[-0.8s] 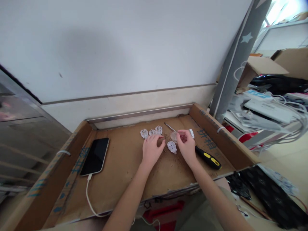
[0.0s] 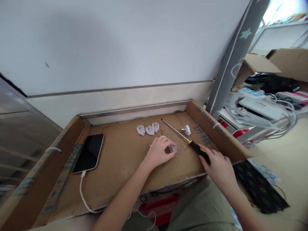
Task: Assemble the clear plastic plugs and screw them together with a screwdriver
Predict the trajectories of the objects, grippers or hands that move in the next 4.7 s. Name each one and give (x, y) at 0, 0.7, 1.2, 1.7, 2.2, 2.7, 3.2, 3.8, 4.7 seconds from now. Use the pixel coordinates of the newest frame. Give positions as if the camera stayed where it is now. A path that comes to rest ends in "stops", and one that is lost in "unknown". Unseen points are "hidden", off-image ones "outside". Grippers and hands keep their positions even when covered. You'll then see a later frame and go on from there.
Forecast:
black and yellow screwdriver: (194, 146) hidden hidden (217, 137) (219, 135) (216, 131) (209, 122) (208, 121) (197, 116)

